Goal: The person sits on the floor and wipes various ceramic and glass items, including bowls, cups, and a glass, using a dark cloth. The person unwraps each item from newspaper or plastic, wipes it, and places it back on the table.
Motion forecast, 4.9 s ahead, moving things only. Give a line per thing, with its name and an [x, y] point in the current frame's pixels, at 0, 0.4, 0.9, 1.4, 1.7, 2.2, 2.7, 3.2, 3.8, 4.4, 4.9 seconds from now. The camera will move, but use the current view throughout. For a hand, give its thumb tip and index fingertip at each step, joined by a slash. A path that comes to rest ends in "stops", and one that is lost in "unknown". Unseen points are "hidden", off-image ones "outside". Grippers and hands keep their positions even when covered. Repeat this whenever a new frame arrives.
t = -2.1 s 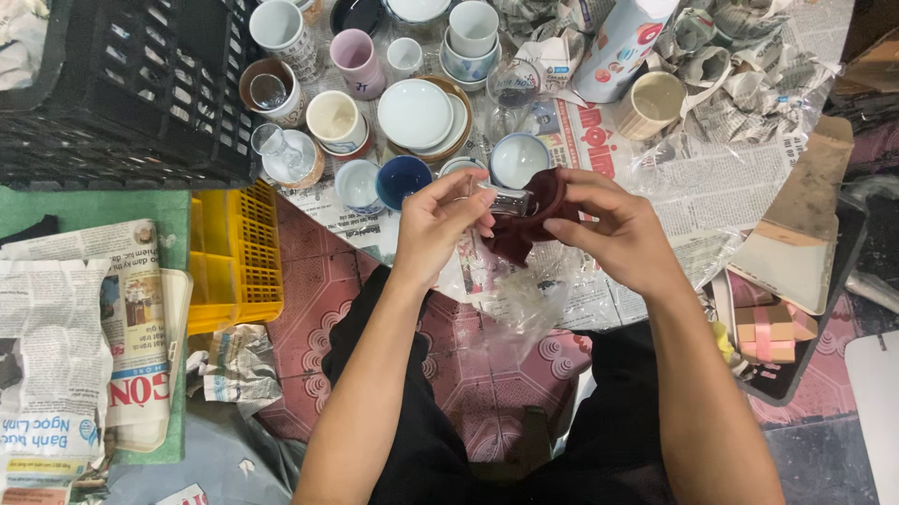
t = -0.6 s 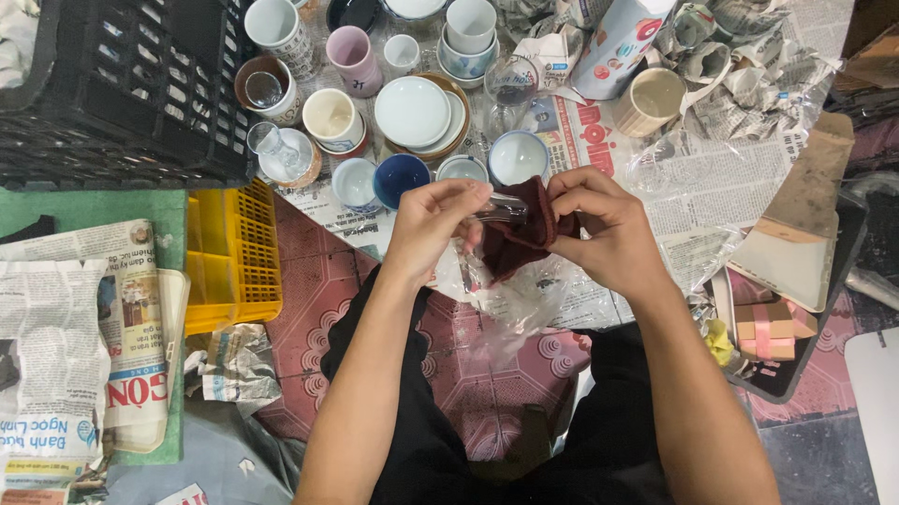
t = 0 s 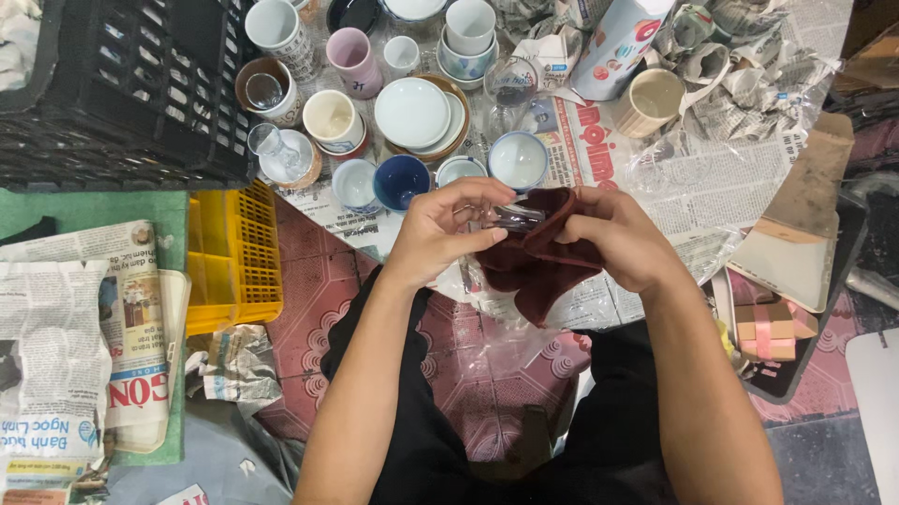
small clear shot glass: [511, 219] [509, 221] [506, 212] [451, 130] [464, 113] [466, 123] [441, 136] [453, 167] [459, 170] stops
dark maroon cloth: [541, 255] [527, 246] [532, 238] [558, 219] [569, 220] [568, 222] [573, 224] [572, 223] [554, 238] [574, 241] [537, 227]
clear drinking glass: [650, 168] [650, 168] [650, 168] [650, 168] [650, 168] [650, 168] [650, 168] [650, 168] [650, 168] [650, 168] [674, 171]
left hand: [499, 235]/[503, 198] [489, 201]/[494, 207] [493, 212]/[483, 176] [477, 142]/[444, 102] [489, 128]/[467, 81] [488, 135]/[470, 90] [469, 142]/[460, 106] [470, 178]/[465, 146] [472, 187]/[465, 149] [553, 263]/[559, 232] [540, 231]/[542, 221]
right hand: [565, 236]/[547, 211] [553, 242]/[554, 219] [570, 200]/[557, 195] [606, 169]/[590, 167] [605, 172]/[588, 174] [593, 179]/[578, 178] [594, 177]/[580, 176] [594, 180]/[579, 177] [564, 222]/[577, 218] [580, 233]/[568, 224] [644, 179]/[717, 143]

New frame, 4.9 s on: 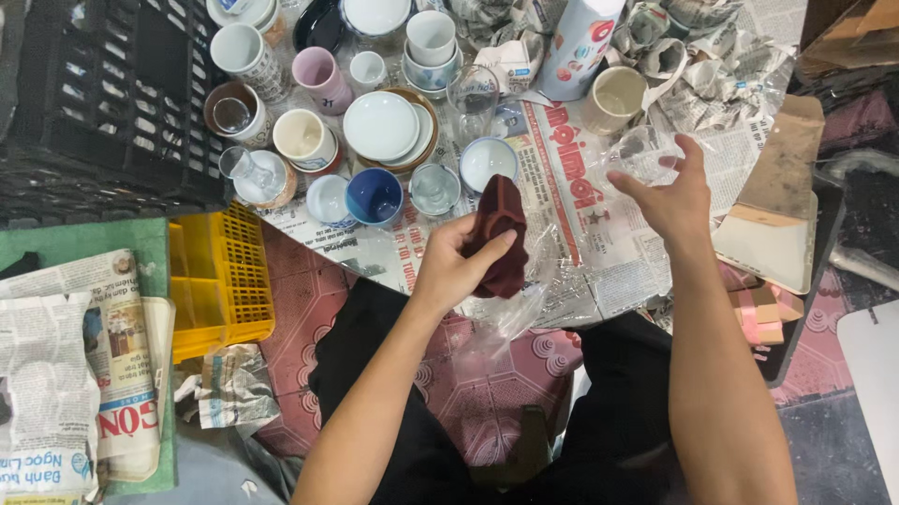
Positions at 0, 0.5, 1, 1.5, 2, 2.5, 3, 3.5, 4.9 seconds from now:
dark maroon cloth: [499, 236] [499, 240] [503, 239] [503, 250] [497, 264] [490, 264] [488, 285] stops
clear drinking glass: [641, 168] [591, 129] [563, 119] [553, 129] stops
tan ceramic cup with white interior: hidden hidden hidden [751, 70] [735, 68] [692, 66] [499, 203] [483, 220] [472, 205]
crumpled newspaper wrapper: [754, 67] [754, 67] [754, 67] [754, 67] [734, 62] [691, 58] [498, 201] [481, 217] [468, 208]
left hand: [510, 237]/[512, 227] [509, 241]/[507, 234] [509, 241]/[508, 232] [504, 221]/[491, 243] [504, 228]/[484, 254] [490, 226]/[471, 232] [446, 190]/[475, 187] [472, 200]/[481, 187] [434, 192]/[459, 158]
right hand: [613, 177]/[681, 138] [562, 146]/[620, 111] [542, 139]/[602, 102] [703, 125]/[735, 98] [722, 106]/[748, 87] [677, 131]/[698, 105] [518, 247]/[517, 216] [496, 258]/[508, 200] [441, 294]/[439, 276]

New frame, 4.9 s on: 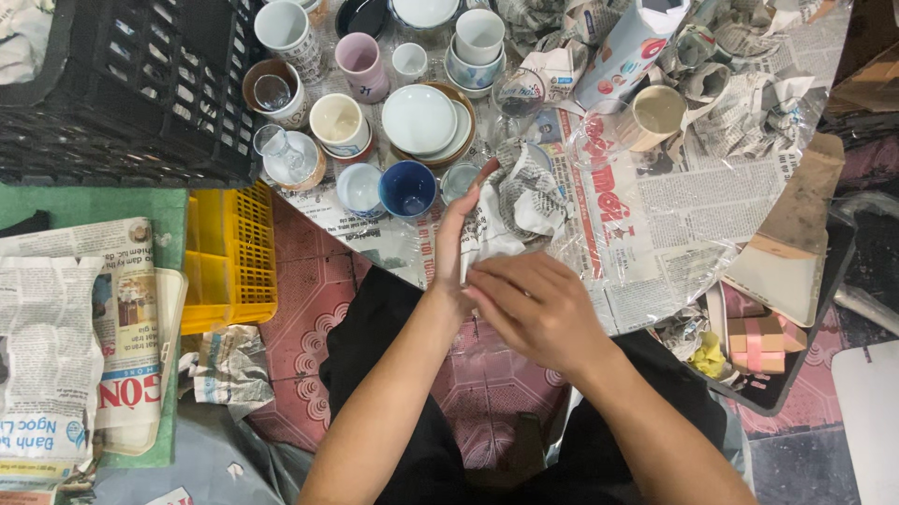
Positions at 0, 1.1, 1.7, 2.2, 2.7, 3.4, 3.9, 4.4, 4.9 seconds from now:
tan ceramic cup with white interior: [517, 208] [505, 208] [508, 209] [512, 212] [515, 222] [500, 226] [515, 212] [538, 214] [546, 212]
crumpled newspaper wrapper: [514, 210] [512, 213] [515, 217] [527, 224] [562, 212] [539, 235] [532, 238] [548, 232] [557, 227]
left hand: [473, 191]/[498, 160] [473, 205]/[489, 160] [484, 207]/[493, 160] [491, 211]/[502, 165] [487, 212]/[506, 171] [476, 208]/[498, 178] [487, 198]/[515, 169] [517, 199]/[522, 164] [544, 254]/[530, 166]
right hand: [476, 293]/[477, 275] [590, 212]/[596, 210] [572, 237]/[576, 206] [584, 213]/[588, 204] [639, 162]/[640, 159] [607, 207]/[613, 193] [553, 207]/[560, 191] [571, 200]/[574, 191] [581, 192]/[584, 185]

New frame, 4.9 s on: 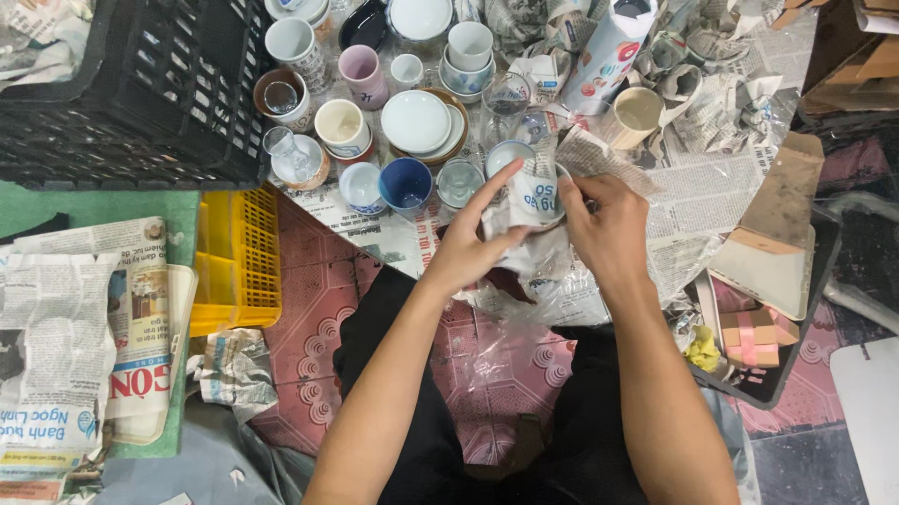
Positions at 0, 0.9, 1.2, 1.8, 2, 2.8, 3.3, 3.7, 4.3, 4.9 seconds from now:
tan ceramic cup with white interior: [532, 199] [534, 197] [524, 205] [541, 202] [538, 202] [534, 207] [529, 213] [527, 208] [507, 208] [478, 209]
crumpled newspaper wrapper: [537, 203] [503, 186] [473, 179] [80, 8] [18, 3] [26, 30] [33, 52] stops
left hand: [532, 238]/[518, 159] [475, 191]/[484, 174] [466, 181]/[485, 168] outside [35, 34]/[25, 33] unknown
right hand: [564, 182]/[568, 178] [563, 179]/[565, 177] [552, 186]/[551, 188] [572, 183]/[572, 184] [569, 187]/[571, 183] [561, 193]/[563, 186] [557, 193]/[559, 187] [554, 194]/[558, 191] [549, 189]/[544, 190] [499, 256]/[513, 251]

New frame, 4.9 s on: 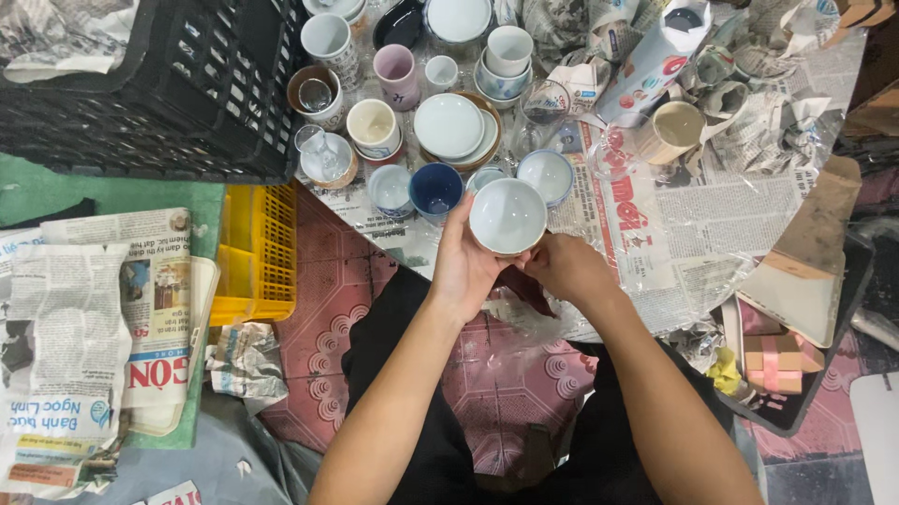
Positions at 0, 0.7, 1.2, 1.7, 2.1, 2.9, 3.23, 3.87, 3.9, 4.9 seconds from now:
dark maroon cloth: [525, 286] [600, 245] [566, 257] [540, 263] [540, 258] [555, 250] [552, 256] [556, 259] stops
tan ceramic cup with white interior: [507, 219] [517, 224] [520, 234] [521, 236] [523, 238] [532, 227] stops
left hand: [464, 196]/[512, 204] [473, 200]/[522, 211] [488, 204]/[527, 213] [493, 205]/[533, 217] [494, 203]/[536, 215] [521, 232]/[525, 188] [532, 251]/[519, 189] [496, 205]/[526, 196] [495, 204]/[529, 201] [507, 217]/[539, 210]
right hand: [521, 265]/[535, 260] [631, 217]/[661, 181] [590, 279]/[590, 233] [549, 290]/[552, 250] [537, 291]/[533, 268] [550, 279]/[546, 255] [549, 277]/[548, 254] [557, 268]/[561, 244] [556, 268]/[561, 244] [555, 276]/[561, 248]

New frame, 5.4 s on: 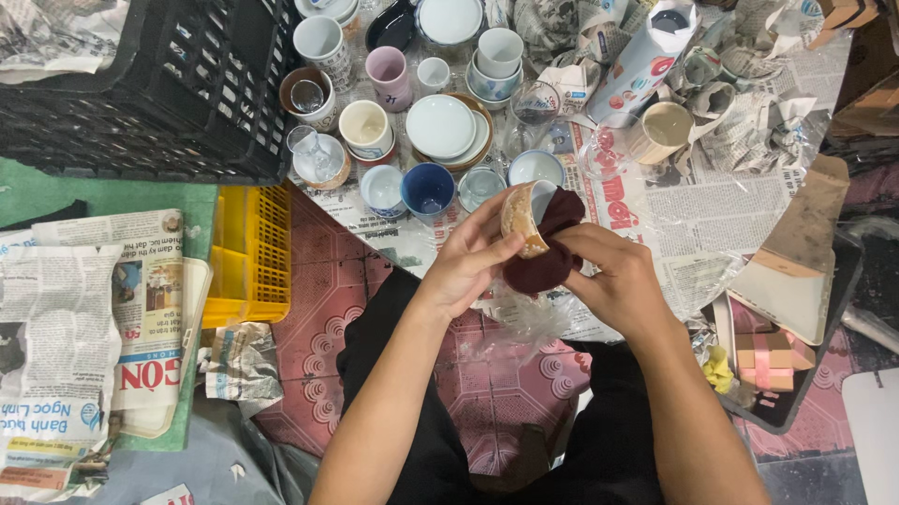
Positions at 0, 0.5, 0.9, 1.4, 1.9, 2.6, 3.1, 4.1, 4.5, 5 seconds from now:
left hand: [517, 239]/[519, 190] [536, 264]/[516, 185] [488, 201]/[524, 195] [493, 203]/[532, 206] [516, 232]/[523, 192] [533, 260]/[520, 183] [523, 239]/[523, 185] [517, 249]/[507, 179] [503, 230]/[519, 198] [492, 217]/[530, 206]
right hand: [549, 268]/[555, 242] [551, 270]/[557, 240] [546, 268]/[555, 241] [551, 273]/[558, 245] [553, 272]/[562, 242] [555, 270]/[561, 241] [542, 274]/[534, 249] [537, 273]/[526, 246] [521, 286]/[529, 235] [547, 288]/[552, 261]

